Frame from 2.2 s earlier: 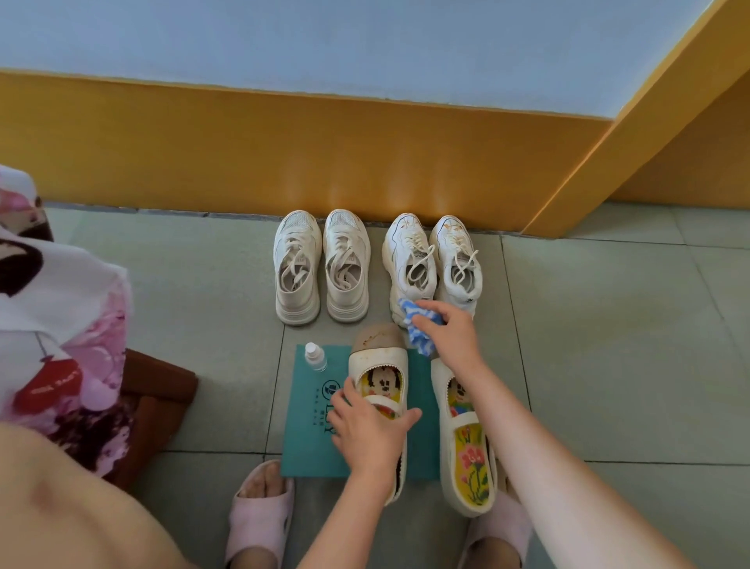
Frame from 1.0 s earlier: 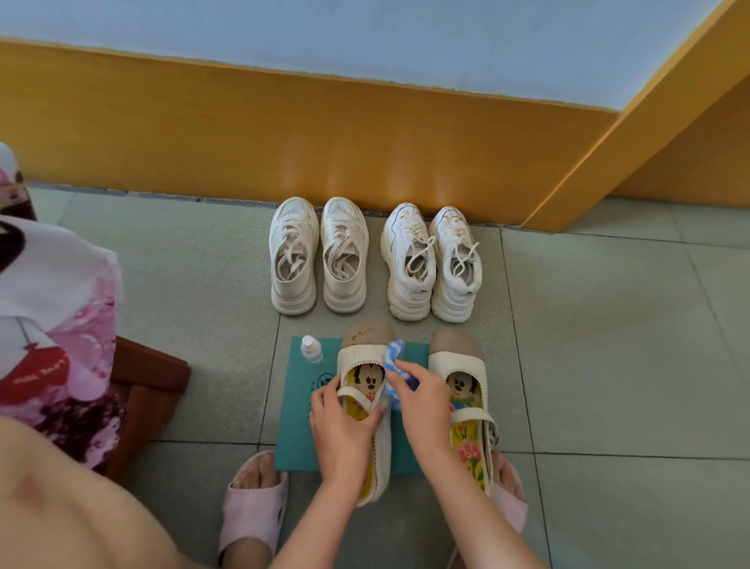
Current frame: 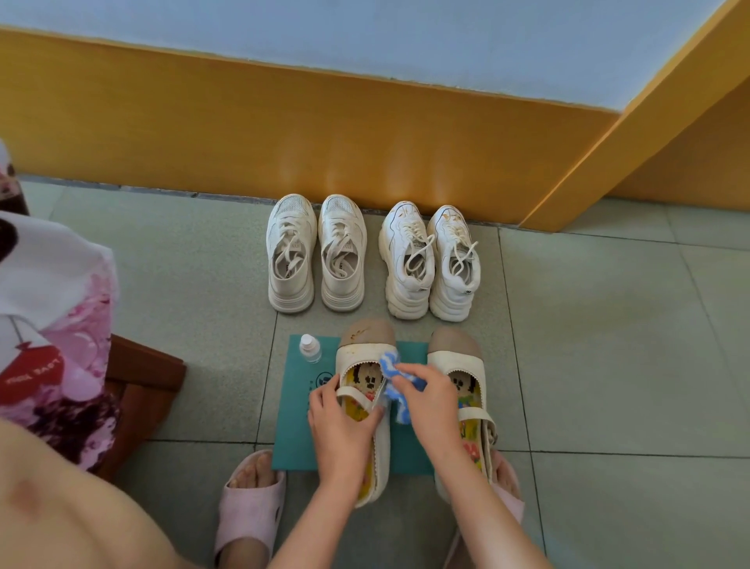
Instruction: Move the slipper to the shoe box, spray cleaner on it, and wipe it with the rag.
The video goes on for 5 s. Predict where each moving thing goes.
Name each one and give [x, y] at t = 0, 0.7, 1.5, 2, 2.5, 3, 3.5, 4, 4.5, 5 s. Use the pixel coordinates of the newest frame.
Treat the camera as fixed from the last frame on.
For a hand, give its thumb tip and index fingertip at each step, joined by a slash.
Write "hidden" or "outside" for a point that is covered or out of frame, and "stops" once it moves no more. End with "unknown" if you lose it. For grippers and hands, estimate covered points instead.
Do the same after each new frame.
blue and white patterned rag: [395, 382] [370, 349] [380, 351] [389, 327] [392, 391] [378, 351] [402, 362] [389, 403] [386, 480] [416, 474]
left hand: [383, 403]/[339, 370] [384, 402]/[337, 370] [385, 402]/[337, 370] [383, 404]/[338, 371] [382, 405]/[339, 372] [383, 404]/[339, 371] [380, 406]/[340, 373] [378, 406]/[340, 374] [370, 397]/[340, 373] [371, 392]/[334, 376]
right hand: [394, 372]/[392, 360] [381, 355]/[370, 342] [392, 355]/[377, 341] [395, 332]/[387, 312] [400, 384]/[400, 359] [392, 351]/[373, 344] [414, 357]/[409, 333] [393, 407]/[391, 379] [386, 488]/[384, 453] [420, 465]/[429, 437]

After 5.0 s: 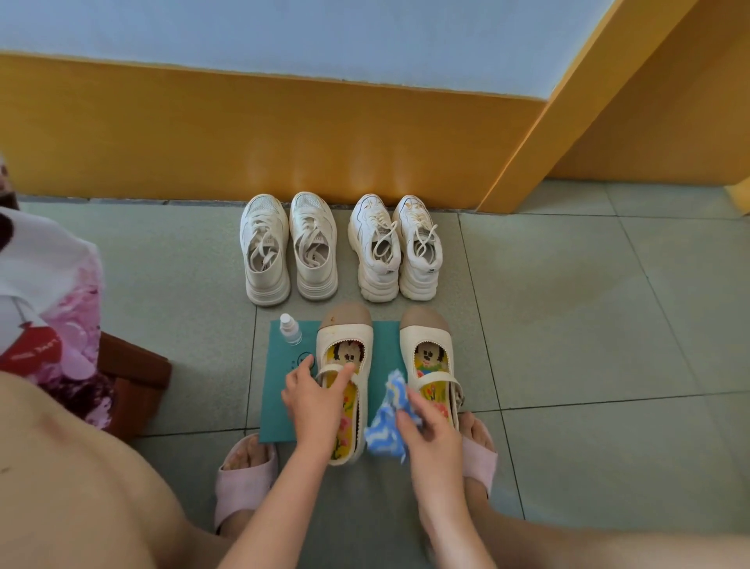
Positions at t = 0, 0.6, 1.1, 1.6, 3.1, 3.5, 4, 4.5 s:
blue and white patterned rag: [389, 420] [332, 346] [281, 364] [354, 304] [335, 359] [361, 337] [334, 384] [370, 305]
cream strap slipper with cartoon insole: [345, 382] [340, 387] [344, 385] [363, 390] [365, 393] stops
left hand: [347, 360]/[313, 352] [329, 333]/[325, 321] [284, 354]/[271, 343] [352, 306]/[354, 289] [327, 355]/[327, 345] [352, 334]/[357, 327] [332, 374]/[329, 364] [357, 301]/[362, 292]
right hand: [393, 414]/[398, 386] [353, 332]/[346, 324] [315, 372]/[372, 329] [338, 373]/[384, 338] [345, 378]/[381, 338] stops

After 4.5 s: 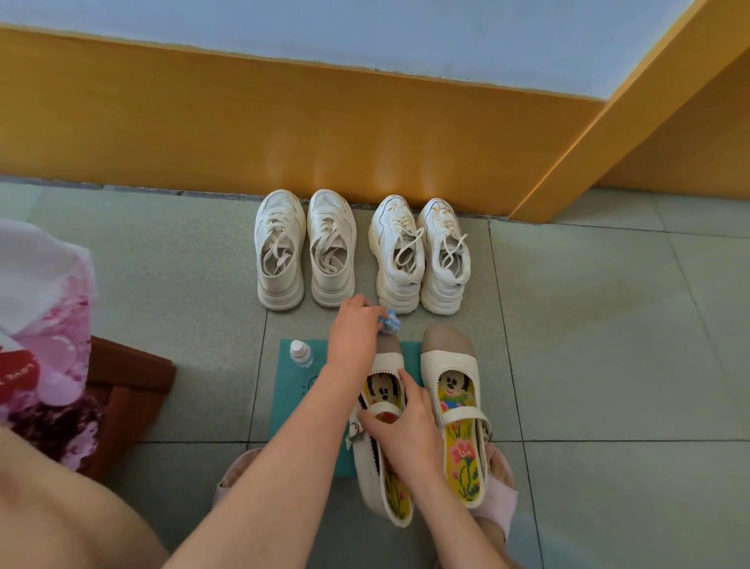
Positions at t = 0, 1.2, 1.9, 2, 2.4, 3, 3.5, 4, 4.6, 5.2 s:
blue and white patterned rag: [389, 323] [350, 358] [353, 424] [353, 433] [351, 466] [377, 514] [371, 531] [362, 526] [328, 481] [310, 431]
left hand: [376, 318]/[382, 307] [347, 370]/[343, 360] [348, 417]/[352, 407] [347, 425]/[351, 416] [347, 459]/[350, 452] [376, 508]/[380, 505] [370, 522]/[374, 518] [362, 518]/[365, 513] [325, 476]/[325, 464] [305, 428]/[300, 411]
right hand: [360, 407]/[401, 361] [361, 408]/[401, 363] [365, 412]/[401, 365] [364, 413]/[400, 365] [363, 412]/[400, 365] [359, 412]/[401, 366] [354, 414]/[400, 367] [349, 424]/[402, 370] [363, 438]/[402, 388] [375, 462]/[407, 420]

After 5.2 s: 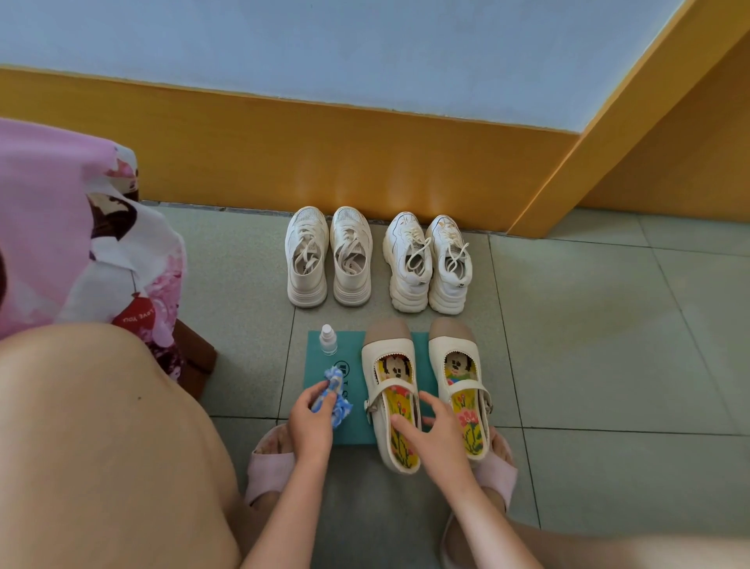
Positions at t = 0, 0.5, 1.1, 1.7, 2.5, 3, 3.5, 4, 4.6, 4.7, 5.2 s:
blue and white patterned rag: [335, 398] [323, 386] [316, 393] stops
left hand: [332, 393]/[327, 381] [345, 390]/[343, 379] [391, 434]/[385, 431] [390, 437]/[376, 443] [387, 446]/[382, 446] [389, 449]/[381, 445] [384, 447]/[380, 444] [381, 445]/[376, 444] [376, 441]/[373, 444] [377, 441]/[372, 444] [399, 451]/[373, 437]
right hand: [391, 416]/[418, 387] [395, 423]/[428, 410] [402, 448]/[423, 456] [418, 451]/[427, 443] [409, 434]/[415, 430] [401, 437]/[410, 441] [405, 438]/[412, 435] [403, 424]/[420, 407] [402, 439]/[424, 419] [400, 440]/[421, 421] [416, 427]/[413, 435]

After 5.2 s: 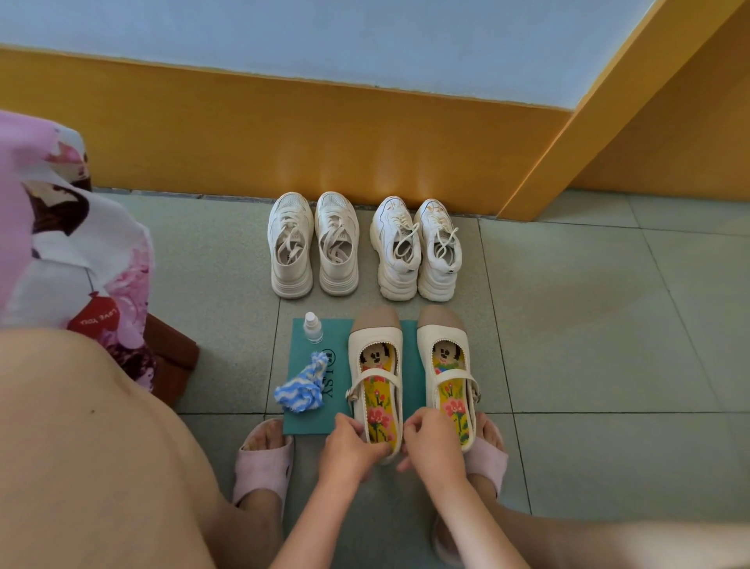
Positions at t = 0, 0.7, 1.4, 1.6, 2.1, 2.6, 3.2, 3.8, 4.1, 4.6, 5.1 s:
left hand: [389, 444]/[363, 431] [387, 439]/[346, 408] [379, 426]/[351, 412] [376, 418]/[349, 410] [387, 387]/[384, 383] [433, 422]/[426, 415] [433, 415]/[425, 412] [439, 425]/[430, 418] [439, 425]/[431, 419] [435, 425]/[429, 419] [432, 411]/[430, 411]
right hand: [406, 419]/[404, 427] [396, 430]/[394, 435] [387, 423]/[398, 420] [386, 423]/[399, 419] [456, 405]/[466, 412] [450, 418]/[462, 421] [448, 428]/[459, 429] [449, 428]/[463, 417] [455, 426]/[466, 411] [438, 425]/[466, 415] [444, 409]/[464, 407]

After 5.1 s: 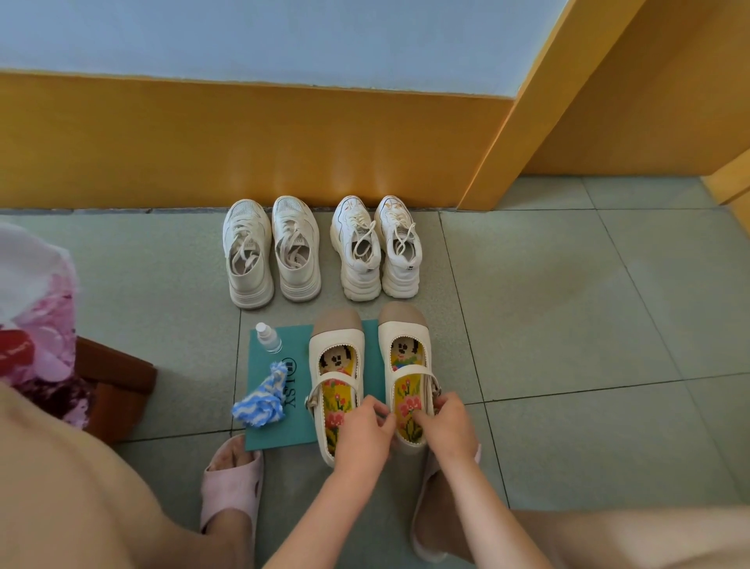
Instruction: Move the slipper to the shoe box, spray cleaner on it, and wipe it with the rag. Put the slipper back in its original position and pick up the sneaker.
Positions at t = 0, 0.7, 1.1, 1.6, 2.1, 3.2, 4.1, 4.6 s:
cream strap slipper with cartoon insole: [336, 388] [337, 386] [336, 385] [344, 380] [343, 379] [425, 256] [441, 247] [441, 246]
cream strap slipper with cartoon insole: [407, 375] [401, 384] [400, 383] [402, 377] [401, 378] [502, 251] [482, 252] [478, 251]
left hand: [393, 411]/[391, 411] [370, 419]/[307, 373] [360, 416]/[305, 383] [368, 405]/[317, 380] [373, 382]/[315, 370] [444, 262]/[399, 248] [457, 252]/[425, 247] [457, 250]/[426, 246]
right hand: [409, 407]/[429, 403] [380, 423]/[426, 383] [378, 414]/[428, 379] [389, 403]/[432, 371] [378, 388]/[438, 356] [492, 262]/[524, 250] [470, 257]/[496, 249] [468, 257]/[494, 247]

